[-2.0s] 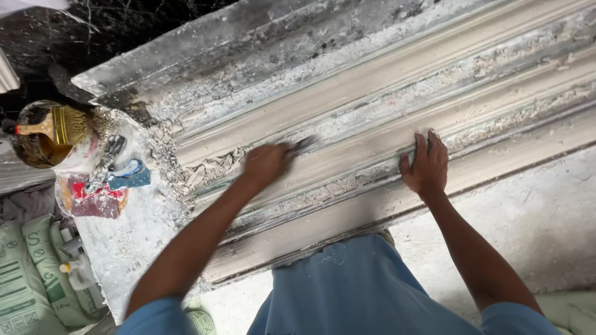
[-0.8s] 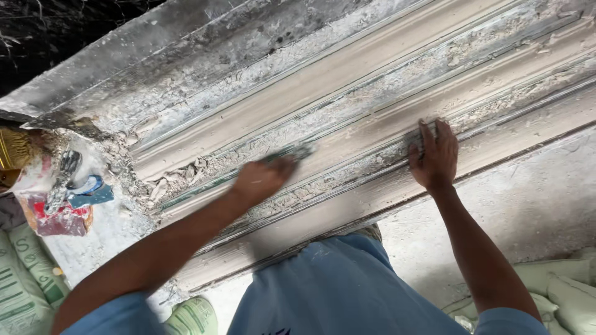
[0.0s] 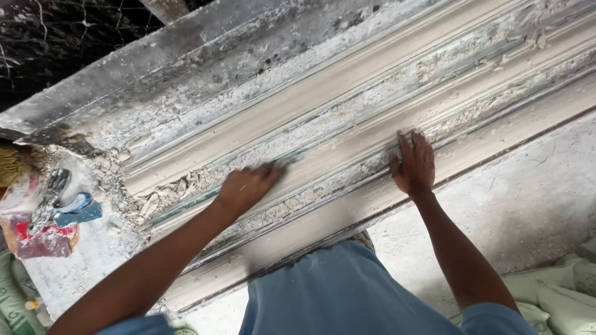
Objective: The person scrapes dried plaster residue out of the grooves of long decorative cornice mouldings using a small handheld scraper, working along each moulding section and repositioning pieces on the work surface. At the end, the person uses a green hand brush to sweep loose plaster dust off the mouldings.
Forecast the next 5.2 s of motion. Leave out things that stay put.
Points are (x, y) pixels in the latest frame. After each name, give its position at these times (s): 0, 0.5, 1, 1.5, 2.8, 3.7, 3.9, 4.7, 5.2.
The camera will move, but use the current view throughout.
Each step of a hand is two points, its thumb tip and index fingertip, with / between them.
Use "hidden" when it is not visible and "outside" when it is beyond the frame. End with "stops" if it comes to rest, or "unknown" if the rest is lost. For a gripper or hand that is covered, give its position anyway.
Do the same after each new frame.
small metal scraper with purple handle: (277, 167) (306, 157) (334, 134) (325, 128) (401, 106) (335, 143) (397, 118) (426, 81) (370, 111)
left hand: (260, 178)/(276, 164) (288, 169)/(304, 157) (322, 144)/(330, 132) (318, 133)/(315, 132) (384, 120)/(396, 108) (315, 161)/(335, 140) (391, 131)/(382, 135) (423, 87)/(416, 85) (366, 124)/(365, 112)
right hand: (393, 153)/(400, 130) (394, 159)/(402, 136) (384, 159)/(393, 136) (439, 123)/(451, 103) (439, 125)/(454, 103) (438, 130)/(453, 110) (439, 131)/(454, 111) (441, 123)/(457, 100) (432, 129)/(448, 109)

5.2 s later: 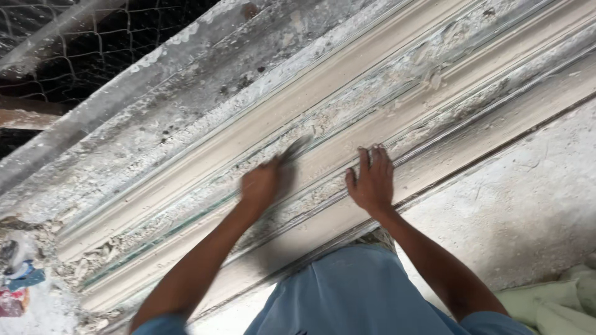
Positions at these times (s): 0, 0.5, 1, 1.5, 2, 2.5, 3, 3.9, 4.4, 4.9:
small metal scraper with purple handle: (286, 156) (305, 156) (337, 130) (386, 101) (380, 107) (335, 119) (404, 83) (391, 100) (468, 52) (540, 2)
left hand: (281, 170)/(282, 157) (283, 174)/(302, 156) (317, 146)/(331, 130) (358, 120)/(369, 107) (374, 124)/(377, 116) (340, 122)/(334, 116) (394, 99)/(400, 83) (390, 107)/(402, 87) (452, 67)/(461, 51) (533, 13)/(527, 13)
right hand: (349, 170)/(362, 148) (446, 118)/(453, 94) (458, 111)/(468, 86) (459, 111)/(470, 87) (460, 111)/(468, 88) (458, 111)/(466, 89) (502, 80)/(511, 54) (566, 39)/(589, 9) (572, 36)/(592, 7) (572, 33)/(595, 1)

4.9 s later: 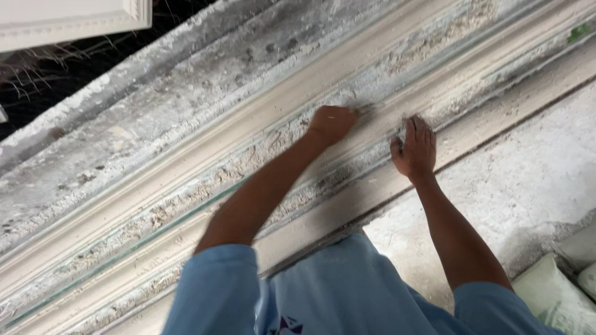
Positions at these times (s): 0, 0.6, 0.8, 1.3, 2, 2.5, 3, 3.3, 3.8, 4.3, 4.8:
small metal scraper with purple handle: (358, 112) (324, 121) (361, 100) (375, 92) (390, 98) (343, 128) (370, 109) (487, 44) (427, 62) (383, 100) (452, 53)
left hand: (351, 121)/(351, 118) (323, 124)/(320, 121) (357, 105)/(353, 102) (367, 99)/(362, 98) (369, 115)/(370, 109) (343, 136)/(345, 124) (366, 116)/(376, 99) (483, 43)/(472, 61) (428, 59)/(418, 76) (374, 113)/(386, 96) (441, 65)/(449, 50)
right hand: (393, 135)/(406, 111) (388, 137)/(405, 114) (389, 140)/(401, 117) (479, 86)/(489, 63) (480, 85)/(491, 62) (481, 85)/(492, 60) (482, 79)/(494, 55) (487, 77)/(498, 50) (479, 84)/(490, 61) (550, 35)/(561, 11) (549, 34)/(564, 5)

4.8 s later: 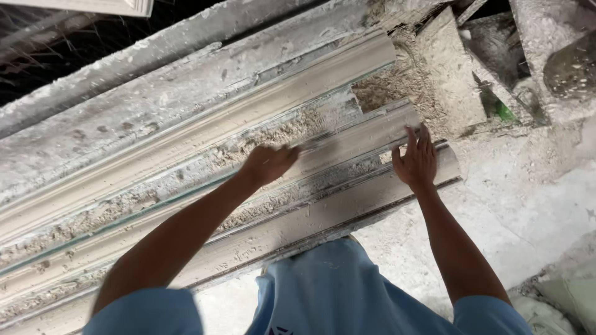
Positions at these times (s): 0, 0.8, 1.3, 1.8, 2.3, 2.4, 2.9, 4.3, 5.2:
small metal scraper with purple handle: (300, 149) (264, 164) (324, 140) (346, 131) (370, 128) (403, 113) (279, 157) (184, 320) outside
left hand: (288, 158)/(297, 145) (264, 168)/(276, 153) (313, 146)/(320, 137) (345, 132)/(346, 129) (367, 129)/(370, 122) (391, 123)/(393, 114) (283, 160)/(283, 149) (191, 322)/(181, 322) outside
right hand: (396, 144)/(410, 121) (384, 144)/(407, 119) (380, 147)/(408, 119) (381, 148)/(406, 124) (383, 148)/(408, 124) (384, 149)/(409, 125) (385, 157)/(409, 136) (243, 230)/(253, 231) outside

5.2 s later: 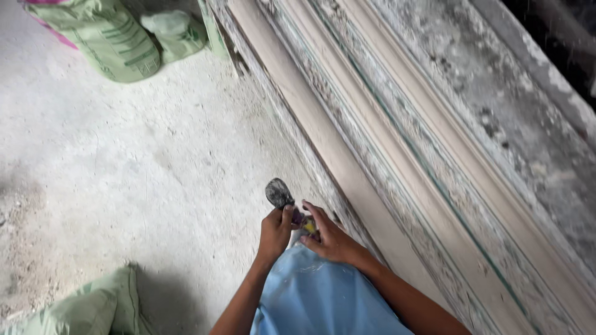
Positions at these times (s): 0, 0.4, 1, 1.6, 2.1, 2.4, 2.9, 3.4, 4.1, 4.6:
small metal scraper with purple handle: (290, 208) (303, 108) (318, 94) (309, 87) (313, 81) (312, 83) (278, 39) (301, 66) (283, 15) (293, 24)
left hand: (288, 206)/(295, 217) (296, 103)/(288, 99) (307, 88)/(308, 82) (303, 83)/(306, 76) (300, 73)/(302, 65) (295, 73)/(297, 70) (280, 49)/(280, 38) (294, 77)/(300, 78) (273, 13)/(290, 25) (283, 18)/(299, 30)
right hand: (304, 238)/(306, 203) (306, 127)/(311, 110) (312, 90)/(318, 82) (308, 87)/(315, 80) (305, 76)/(311, 68) (301, 69)/(303, 57) (280, 42)/(285, 36) (282, 102)/(298, 87) (359, 169)/(378, 177) (361, 175)/(381, 186)

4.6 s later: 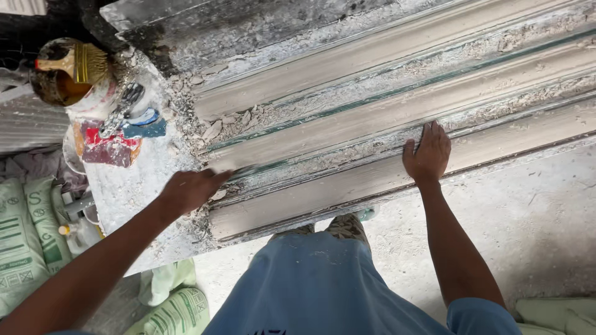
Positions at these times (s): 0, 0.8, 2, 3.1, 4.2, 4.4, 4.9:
small metal scraper with purple handle: (231, 174) (327, 145) (366, 137) (383, 131) (411, 123) (433, 117) (504, 96)
left hand: (222, 185)/(239, 169) (310, 160)/(323, 143) (344, 148)/(363, 132) (372, 141)/(379, 129) (395, 134)/(409, 119) (409, 129)/(425, 115) (478, 112)/(492, 99)
right hand: (412, 140)/(429, 122) (411, 137)/(428, 120) (410, 141)/(428, 125) (517, 106)/(535, 90) (515, 109)/(535, 93) (516, 110)/(534, 95) (520, 105)/(531, 95)

